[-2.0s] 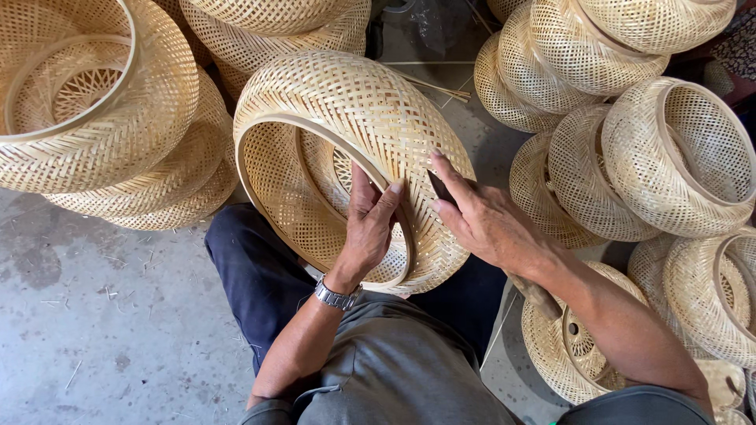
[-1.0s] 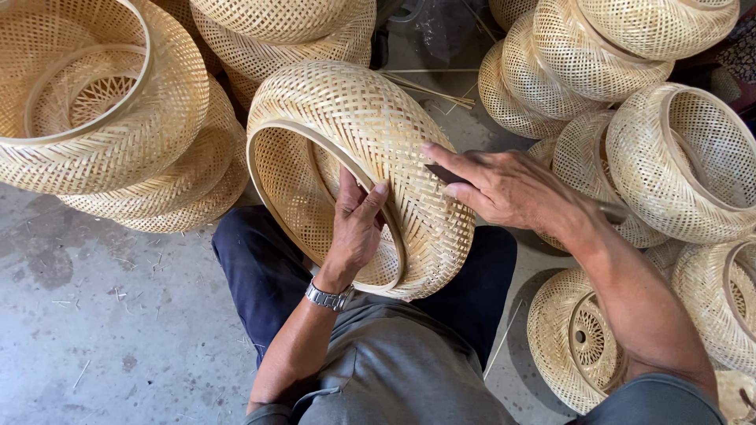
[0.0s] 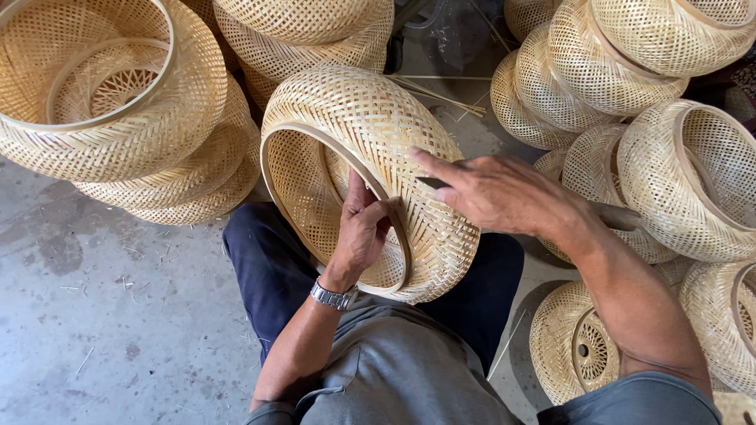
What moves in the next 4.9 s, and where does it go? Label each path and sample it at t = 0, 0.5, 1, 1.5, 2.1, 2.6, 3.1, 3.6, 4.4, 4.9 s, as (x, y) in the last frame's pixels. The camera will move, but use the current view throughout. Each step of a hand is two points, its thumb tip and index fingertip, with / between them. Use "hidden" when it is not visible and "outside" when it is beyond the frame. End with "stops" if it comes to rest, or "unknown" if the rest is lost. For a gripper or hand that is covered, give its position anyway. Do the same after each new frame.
woven bamboo lampshade: (371, 184) (373, 186) (370, 186) (371, 184) (368, 183) (369, 185) (365, 184) (368, 188) (363, 138) (344, 138)
wooden-handled knife: (529, 199) (538, 155) (524, 200) (523, 181) (522, 185) (528, 183) (512, 190) (477, 220) (462, 272) (458, 271)
left hand: (391, 204)/(365, 149) (394, 209)/(369, 150) (394, 209)/(367, 151) (392, 208)/(364, 149) (389, 211)/(362, 149) (387, 207)/(364, 147) (359, 171)/(346, 142) (347, 162)/(343, 145) (350, 163)/(337, 127) (349, 165)/(330, 127)
right hand: (440, 199)/(412, 148) (457, 127)/(449, 74) (431, 199)/(406, 145) (432, 172)/(407, 154) (435, 189)/(407, 151) (441, 168)/(415, 146) (462, 146)/(467, 134) (447, 180)/(448, 202) (432, 236)/(437, 187) (421, 228)/(428, 178)

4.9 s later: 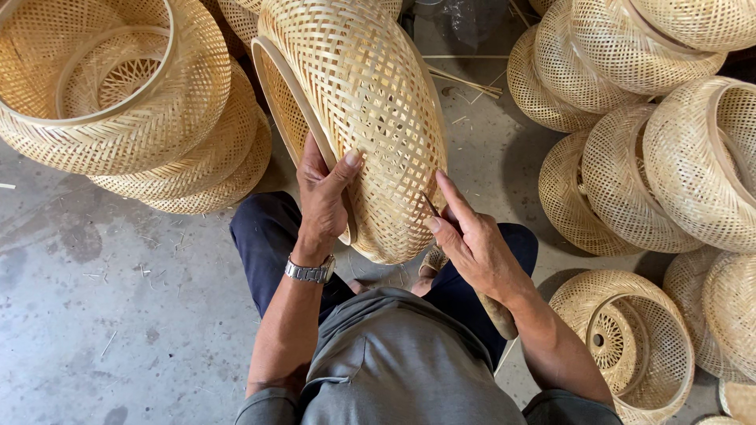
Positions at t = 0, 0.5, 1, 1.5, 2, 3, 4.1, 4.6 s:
woven bamboo lampshade: (352, 128) (348, 126) (362, 128) (367, 121) (349, 115) (409, 157) stops
wooden-handled knife: (470, 267) (461, 261) (490, 262) (459, 282) (460, 283) (514, 262) (523, 236) (535, 207)
left hand: (357, 155)/(339, 116) (359, 155)/(341, 120) (330, 149)/(324, 111) (360, 158)/(343, 113) (373, 162)/(349, 120) (390, 150)/(388, 124) (366, 146)/(375, 113) (381, 151)/(389, 125)
right hand: (431, 221)/(440, 169) (431, 216)/(435, 180) (469, 214)/(482, 173) (430, 231)/(444, 181) (436, 221)/(442, 181) (473, 224)/(460, 204) (460, 219)/(465, 166) (436, 221)/(412, 183)

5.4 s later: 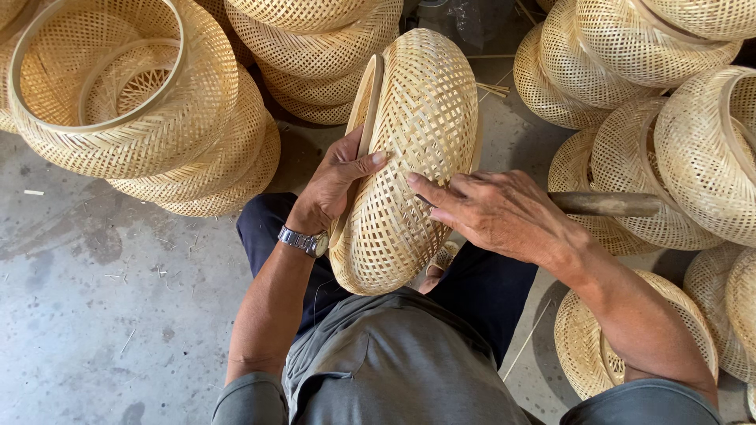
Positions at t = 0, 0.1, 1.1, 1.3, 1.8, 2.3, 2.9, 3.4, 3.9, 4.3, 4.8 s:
woven bamboo lampshade: (405, 162) (405, 162) (407, 167) (399, 162) (394, 150) (397, 148) (388, 144) (384, 149) (388, 145) (397, 147) (397, 154)
wooden-handled knife: (539, 202) (541, 203) (553, 203) (588, 172) (460, 278) (484, 264) (470, 270) (505, 234) (481, 264) (468, 254) (463, 249)
left hand: (382, 156)/(394, 127) (383, 157)/(393, 127) (386, 159)/(395, 131) (370, 155)/(379, 120) (350, 160)/(359, 121) (375, 163)/(378, 128) (383, 174)/(376, 133) (353, 172)/(354, 138) (332, 180)/(343, 140) (335, 186)/(349, 145) (340, 185)/(353, 147)
right hand: (437, 221)/(410, 182) (438, 221)/(410, 184) (463, 188)/(450, 168) (525, 144)/(528, 107) (455, 229)/(440, 234) (463, 216)/(462, 176) (427, 218)/(438, 169) (515, 175)/(511, 159) (472, 213)/(457, 212) (457, 214)/(444, 201) (448, 213)/(443, 204)

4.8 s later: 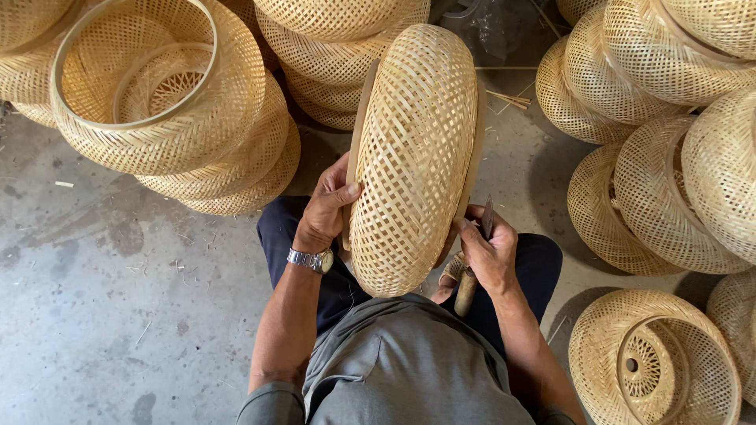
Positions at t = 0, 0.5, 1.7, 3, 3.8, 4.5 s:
woven bamboo lampshade: (415, 159) (420, 170) (428, 169) (406, 166) (406, 165) (417, 127)
wooden-handled knife: (475, 259) (476, 251) (480, 255) (540, 195) (555, 166) (519, 256)
left hand: (358, 187)/(372, 151) (354, 168)/(379, 141) (348, 199)/(370, 206) (379, 199)/(386, 211) (355, 195)/(370, 200) (324, 174)/(347, 173)
right hand: (462, 222)/(457, 212) (455, 218)/(459, 210) (465, 216)/(468, 205) (445, 204)/(421, 163) (490, 127)/(494, 88) (482, 225)/(492, 176)

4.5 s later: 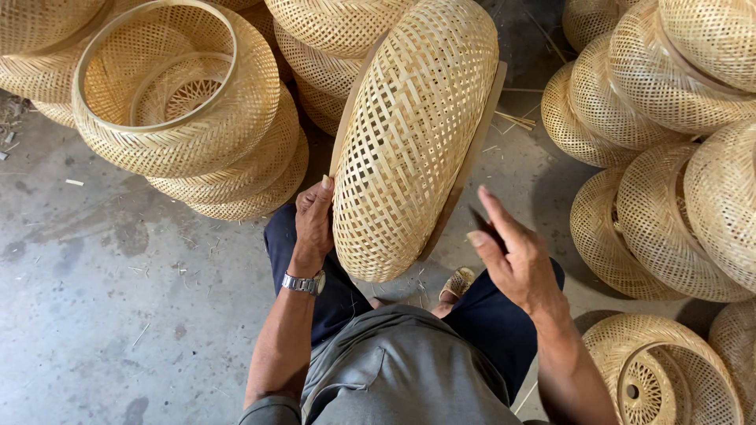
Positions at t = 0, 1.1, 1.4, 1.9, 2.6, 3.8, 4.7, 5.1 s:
woven bamboo lampshade: (417, 137) (420, 155) (415, 152) (410, 133) (408, 131) (420, 181) (437, 173) (437, 164)
wooden-handled knife: (514, 266) (530, 210) (566, 170) (475, 284) (457, 257) (471, 238) (488, 225) (498, 221)
left hand: (325, 180)/(347, 180) (334, 182)/(355, 185) (328, 181)/(348, 184) (315, 167)/(336, 172) (316, 159)/(338, 160) (348, 164)/(366, 169) (354, 177)/(376, 184) (360, 176)/(380, 182)
right hand: (478, 235)/(489, 187) (443, 200)/(414, 176) (519, 128)/(520, 94) (465, 241)/(464, 214) (428, 223)/(432, 223) (453, 205)/(454, 203) (480, 180)/(477, 182) (497, 174)/(490, 173)

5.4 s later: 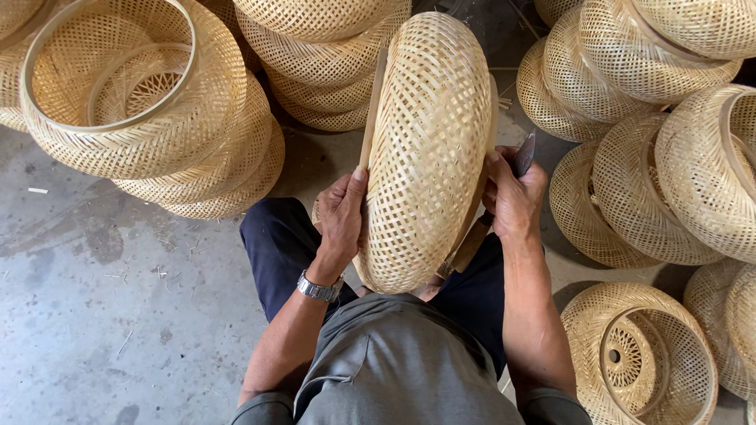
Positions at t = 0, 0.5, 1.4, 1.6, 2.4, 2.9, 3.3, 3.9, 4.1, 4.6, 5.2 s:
woven bamboo lampshade: (428, 152) (418, 156) (409, 148) (410, 149) (404, 159) (398, 161) (398, 162) (401, 168) stops
wooden-handled knife: (494, 205) (488, 238) (483, 245) (482, 245) (470, 246) (491, 232) (515, 212) (513, 223) (522, 229) (511, 229) (514, 219)
left hand: (359, 174)/(376, 186) (369, 173)/(381, 195) (336, 162)/(356, 171) (339, 162)/(359, 171) (346, 163)/(363, 172) (339, 156)/(358, 161) (346, 156)/(365, 167) stops
right hand: (493, 153)/(489, 158) (507, 182)/(482, 179) (470, 212)/(468, 172) (470, 206)/(466, 177) (460, 208)/(450, 200) (457, 204)/(457, 168) (431, 219)/(409, 173) (438, 216)/(408, 195) (451, 220)/(419, 201) (433, 226)/(422, 173) (429, 222)/(407, 174)

